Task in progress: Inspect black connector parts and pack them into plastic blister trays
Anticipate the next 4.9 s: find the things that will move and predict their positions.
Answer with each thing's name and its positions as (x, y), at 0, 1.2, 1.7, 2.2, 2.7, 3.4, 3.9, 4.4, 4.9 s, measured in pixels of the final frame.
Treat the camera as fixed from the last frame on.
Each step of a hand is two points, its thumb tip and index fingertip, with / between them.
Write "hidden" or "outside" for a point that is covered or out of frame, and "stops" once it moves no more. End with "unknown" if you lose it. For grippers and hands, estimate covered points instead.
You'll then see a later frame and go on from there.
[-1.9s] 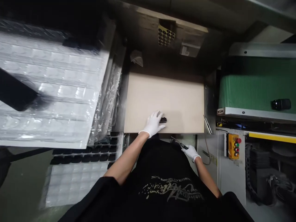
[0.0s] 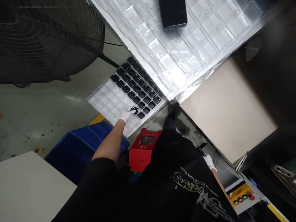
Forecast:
black-handled cutters: (202, 150) (219, 170) (218, 168) (235, 178) hidden hidden hidden hidden hidden
left hand: (143, 105)/(142, 107) (181, 139)/(179, 137) (211, 139)/(202, 129) (233, 144)/(224, 133) outside outside outside outside outside
right hand: (199, 153)/(199, 156) (218, 169)/(219, 167) (218, 168)/(217, 165) (239, 179)/(232, 179) outside outside outside outside outside

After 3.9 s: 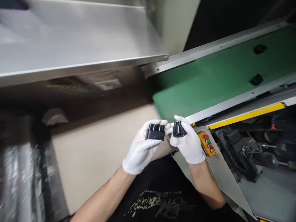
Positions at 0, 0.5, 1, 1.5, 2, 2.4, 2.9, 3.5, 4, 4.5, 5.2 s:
black plastic connector: (179, 129) outside hidden hidden hidden hidden hidden hidden hidden hidden hidden
black plastic connector: (156, 132) outside outside outside outside outside outside outside outside outside outside
left hand: (162, 140)/(156, 124) outside outside outside outside outside/(20, 206) outside outside/(31, 187) outside outside outside
right hand: (181, 122)/(174, 118) outside/(40, 211) outside outside outside outside/(33, 208) outside (42, 221)/outside outside outside outside

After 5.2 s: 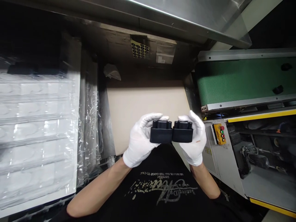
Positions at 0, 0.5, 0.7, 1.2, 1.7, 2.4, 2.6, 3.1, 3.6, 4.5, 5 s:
black plastic connector: (183, 132) (182, 133) (180, 133) (169, 129) (170, 120) (180, 131) (178, 132) (180, 121) stops
black plastic connector: (161, 132) (161, 131) (159, 131) (160, 129) (156, 122) (160, 134) (158, 135) (156, 140) (150, 136) (150, 142) (149, 145)
left hand: (171, 141)/(160, 117) (170, 139)/(160, 116) (170, 140)/(158, 115) (159, 126)/(159, 114) (156, 123)/(158, 120) (168, 137)/(165, 130) (167, 138)/(162, 130) (165, 142)/(163, 133) (157, 136)/(156, 128) (147, 134)/(159, 130) (156, 143)/(159, 132)
right hand: (172, 133)/(188, 113) (173, 133)/(189, 113) (172, 133)/(188, 112) (168, 126)/(167, 106) (170, 119)/(168, 114) (173, 136)/(173, 125) (171, 137)/(171, 127) (183, 123)/(183, 121) (183, 121)/(181, 117) (156, 142)/(159, 151) (158, 154)/(163, 161)

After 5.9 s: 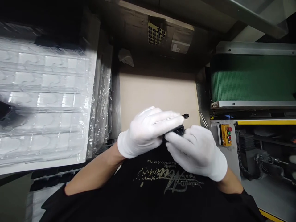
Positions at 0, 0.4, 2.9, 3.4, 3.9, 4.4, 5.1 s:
black plastic connector: (176, 131) (183, 135) hidden hidden hidden hidden hidden
black plastic connector: hidden hidden (264, 154) outside (235, 139) (239, 144) (230, 121)
black plastic connector: hidden hidden outside (292, 116) (224, 139) (227, 143) (217, 117)
left hand: (165, 123)/(183, 121) (171, 129)/(192, 126) outside outside/(290, 110) (234, 151)/(224, 129) (240, 158)/(225, 131) (225, 126)/(217, 108)
right hand: (172, 142)/(167, 139) (185, 142)/(181, 135) (237, 151)/(238, 145) outside (230, 145)/(243, 128) (233, 149)/(250, 134) (230, 124)/(234, 111)

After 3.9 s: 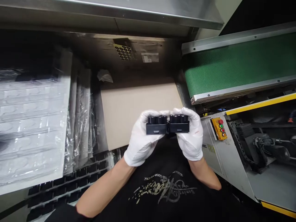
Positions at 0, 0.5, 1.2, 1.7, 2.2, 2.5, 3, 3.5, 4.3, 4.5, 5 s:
black plastic connector: (179, 124) (178, 128) (176, 108) (172, 105) (167, 106) (163, 106) (162, 103) (166, 112) (164, 117) stops
black plastic connector: (156, 125) (152, 128) (157, 107) (149, 103) (150, 104) (150, 105) (154, 107) (154, 110) (145, 113) (144, 116) (144, 117)
left hand: (168, 134)/(158, 116) (164, 139)/(154, 117) (165, 114)/(159, 99) (161, 110)/(152, 95) (162, 106)/(157, 89) (160, 110)/(155, 88) (159, 113)/(161, 92) (164, 116)/(165, 95) (150, 122)/(154, 96) (151, 122)/(149, 95) (155, 122)/(145, 96)
right hand: (172, 131)/(184, 112) (170, 134)/(183, 116) (172, 111)/(180, 99) (167, 107)/(176, 94) (159, 112)/(166, 90) (157, 113)/(162, 89) (159, 113)/(168, 88) (165, 118)/(173, 98) (156, 121)/(167, 100) stops

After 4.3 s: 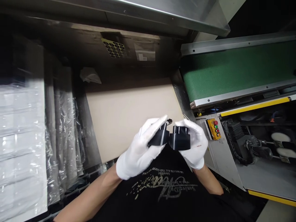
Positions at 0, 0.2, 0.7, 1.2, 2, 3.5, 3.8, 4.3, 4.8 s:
black plastic connector: (180, 138) (181, 139) (180, 140) (177, 140) (166, 132) (167, 135) (172, 115) (163, 115) (148, 113)
black plastic connector: (159, 136) (157, 139) (157, 140) (156, 140) (155, 133) (146, 144) (134, 133) (139, 134) (140, 138)
left hand: (162, 143)/(169, 117) (163, 142)/(164, 117) (168, 144)/(157, 116) (170, 143)/(154, 113) (158, 131)/(149, 126) (158, 149)/(154, 137) (146, 136)/(143, 129) (150, 135)/(148, 126) (150, 135)/(151, 128)
right hand: (169, 141)/(184, 121) (171, 140)/(185, 119) (169, 140)/(184, 120) (170, 140)/(187, 119) (166, 131)/(162, 121) (158, 147)/(159, 132) (168, 118)/(168, 114) (167, 117)/(166, 116) (167, 148)/(162, 151)

